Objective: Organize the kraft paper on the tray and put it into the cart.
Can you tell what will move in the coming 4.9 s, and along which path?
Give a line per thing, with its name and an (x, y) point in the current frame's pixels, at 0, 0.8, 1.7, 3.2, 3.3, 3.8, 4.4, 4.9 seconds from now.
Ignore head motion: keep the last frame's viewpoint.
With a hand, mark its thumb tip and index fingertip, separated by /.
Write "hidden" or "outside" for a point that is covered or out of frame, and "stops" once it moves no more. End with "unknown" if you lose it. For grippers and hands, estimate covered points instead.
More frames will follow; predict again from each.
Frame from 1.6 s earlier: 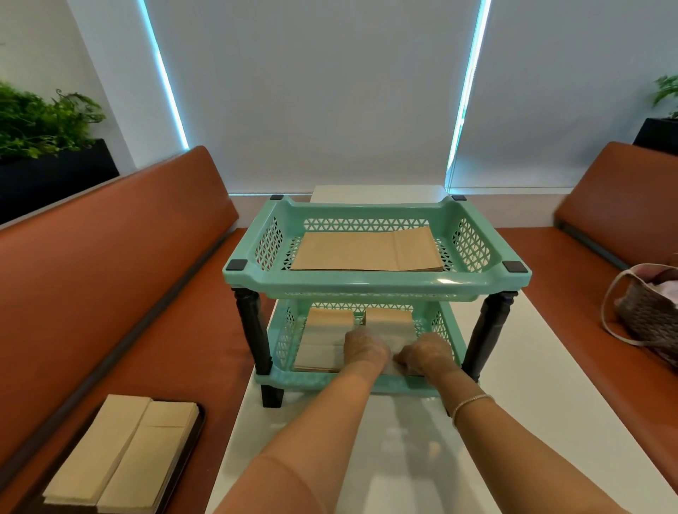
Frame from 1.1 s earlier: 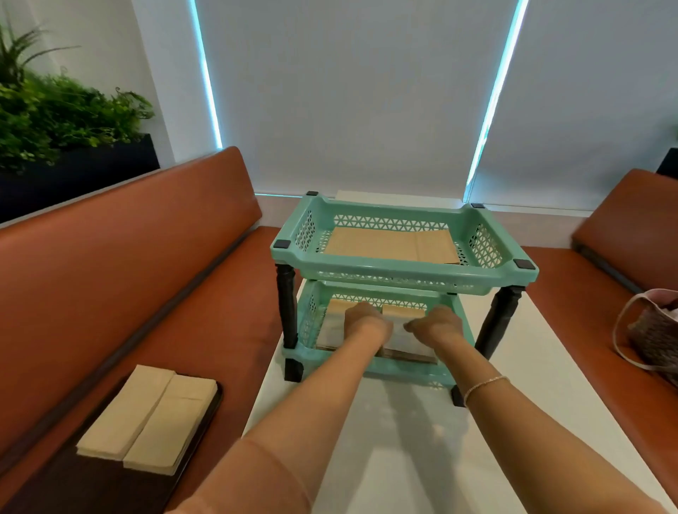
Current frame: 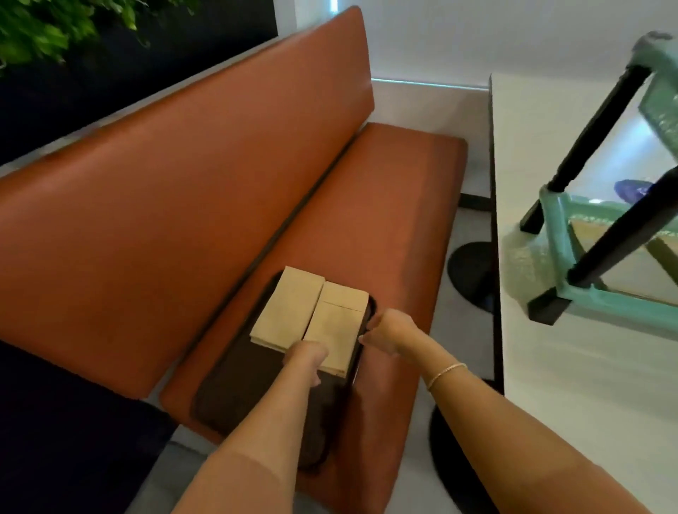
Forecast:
stack of kraft paper bags: (337, 326) (337, 323) (345, 317) outside outside outside outside outside
left hand: (326, 354)/(312, 357) (327, 337)/(313, 361) (314, 335)/(313, 329) (665, 412)/(650, 367) (661, 422)/(622, 379) (628, 409)/(591, 377) outside outside
right hand: (358, 332)/(368, 336) (353, 375)/(342, 364) (362, 353)/(378, 322) outside outside outside outside outside

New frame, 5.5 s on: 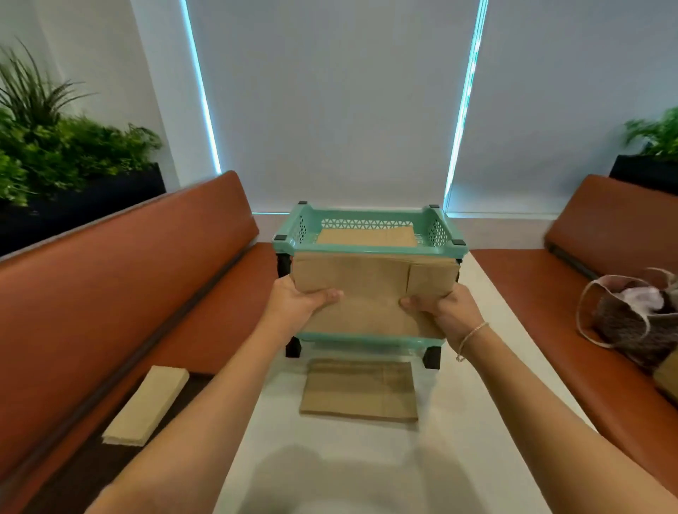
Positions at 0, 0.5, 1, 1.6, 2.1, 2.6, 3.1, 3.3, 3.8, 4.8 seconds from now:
stack of kraft paper bags: (373, 295) (370, 197) (364, 224) (365, 237) (366, 235) stops
stack of kraft paper bags: (359, 389) (359, 389) (359, 389) (359, 389) (359, 389) (359, 389) (359, 389) (363, 388) (361, 405) (368, 393)
left hand: (340, 296)/(332, 274) (338, 201)/(327, 196) (334, 213)/(318, 214) (332, 231)/(320, 231) (340, 232)/(314, 221) (348, 213)/(333, 214) (371, 302)/(366, 310) (343, 379)/(323, 377) (331, 421)/(295, 401) (331, 400)/(318, 378)
right hand: (402, 305)/(405, 286) (396, 198)/(406, 187) (396, 218)/(406, 217) (393, 233)/(401, 234) (397, 235)/(403, 234) (395, 205)/(407, 194) (384, 337)/(384, 332) (398, 397)/(409, 388) (389, 428)/(399, 422) (399, 386)/(405, 356)

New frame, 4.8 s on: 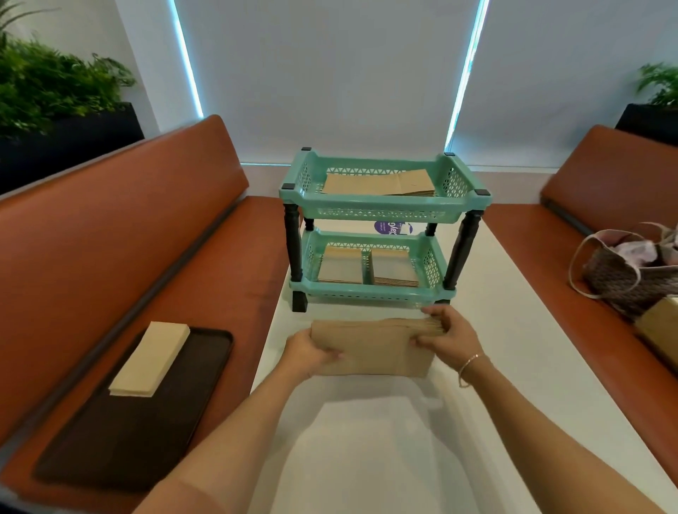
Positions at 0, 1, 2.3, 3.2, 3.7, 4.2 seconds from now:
stack of kraft paper bags: (375, 347) (384, 330) (380, 337) (391, 127) (361, 121) (383, 182)
left hand: (344, 355)/(329, 334) (362, 352)/(353, 335) (348, 344)/(343, 322) (378, 134)/(367, 122) (383, 111)/(375, 114) (338, 153)/(331, 158)
right hand: (413, 341)/(419, 312) (383, 347)/(389, 339) (418, 347)/(420, 339) (447, 130)/(456, 127) (407, 124)/(406, 122) (422, 159)/(425, 162)

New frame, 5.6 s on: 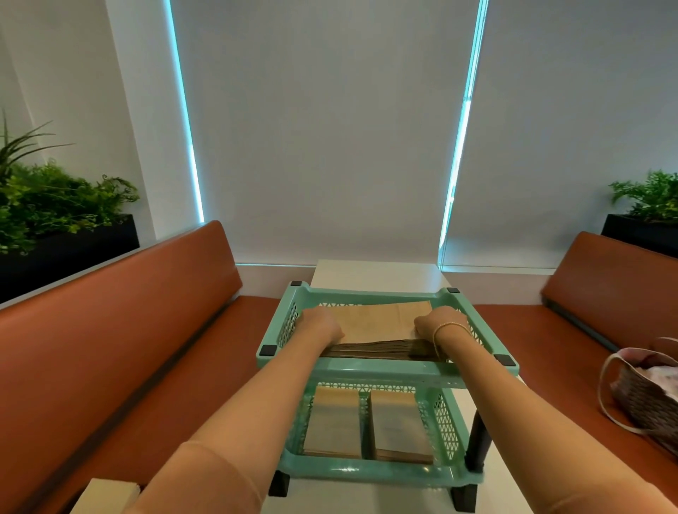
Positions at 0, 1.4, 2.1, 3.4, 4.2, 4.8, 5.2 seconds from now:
stack of kraft paper bags: (379, 324) hidden hidden hidden (380, 370) stops
stack of kraft paper bags: (107, 497) (107, 497) outside outside outside outside outside
left hand: (339, 323)/(325, 323) outside outside outside outside/(224, 494) outside outside
right hand: (424, 321)/(427, 332) (90, 501)/(100, 495) outside outside/(114, 503) outside outside outside

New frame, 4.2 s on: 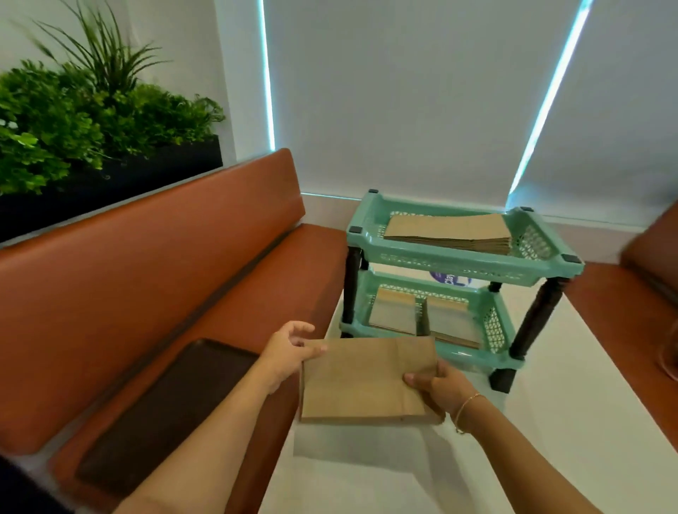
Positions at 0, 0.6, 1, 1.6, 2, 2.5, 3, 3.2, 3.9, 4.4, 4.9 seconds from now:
stack of kraft paper bags: (370, 378) (425, 408) (424, 405) (441, 419) (445, 458) (443, 466) (470, 421) (490, 416) (447, 464) (457, 420) (512, 253)
left hand: (329, 349)/(316, 333) (392, 407)/(372, 374) (390, 406)/(369, 372) (416, 406)/(391, 379) (412, 458)/(400, 424) (406, 473)/(396, 443) (439, 385)/(418, 352) (442, 491)/(428, 435) (414, 465)/(407, 431) (421, 416)/(419, 398) (468, 283)/(457, 269)
right hand: (403, 381)/(408, 368) (467, 405)/(479, 409) (478, 402)/(477, 398) (477, 437)/(478, 402) (474, 479)/(490, 446) (481, 484)/(489, 460) (483, 434)/(482, 418) (481, 443)/(487, 420) (499, 478)/(495, 458) (498, 440)/(515, 429) (466, 308)/(472, 296)

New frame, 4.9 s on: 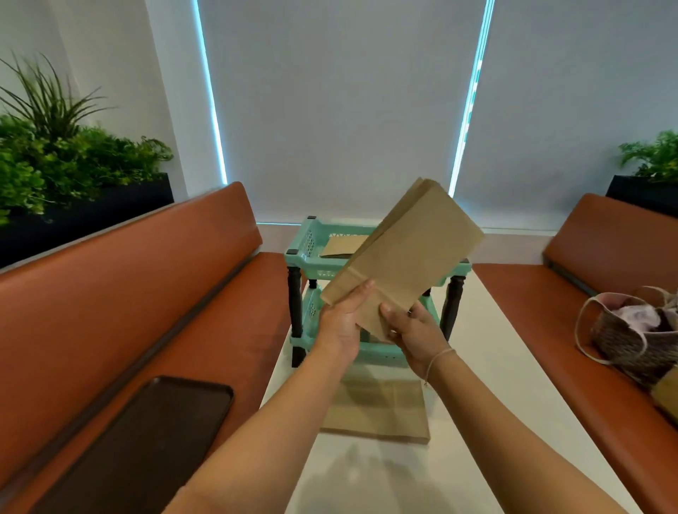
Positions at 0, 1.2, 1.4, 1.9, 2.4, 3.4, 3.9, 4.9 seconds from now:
stack of kraft paper bags: (403, 258) (375, 228) (376, 235) (373, 241) stops
stack of kraft paper bags: (376, 408) (376, 408) (376, 408) (376, 408) (376, 408) (376, 408) (365, 417) (376, 411)
left hand: (375, 285)/(369, 275) (347, 227)/(340, 228) (346, 230)/(335, 232) (341, 240)/(328, 244) (342, 242)/(330, 244) (395, 285)/(391, 285) (349, 417)/(314, 394) (340, 418)/(328, 393)
right hand: (378, 306)/(382, 295) (403, 226)/(409, 220) (404, 230)/(409, 229) (404, 236)/(410, 239) (407, 237)/(410, 244) (391, 313)/(397, 317) (390, 421)/(420, 396) (400, 418)/(407, 397)

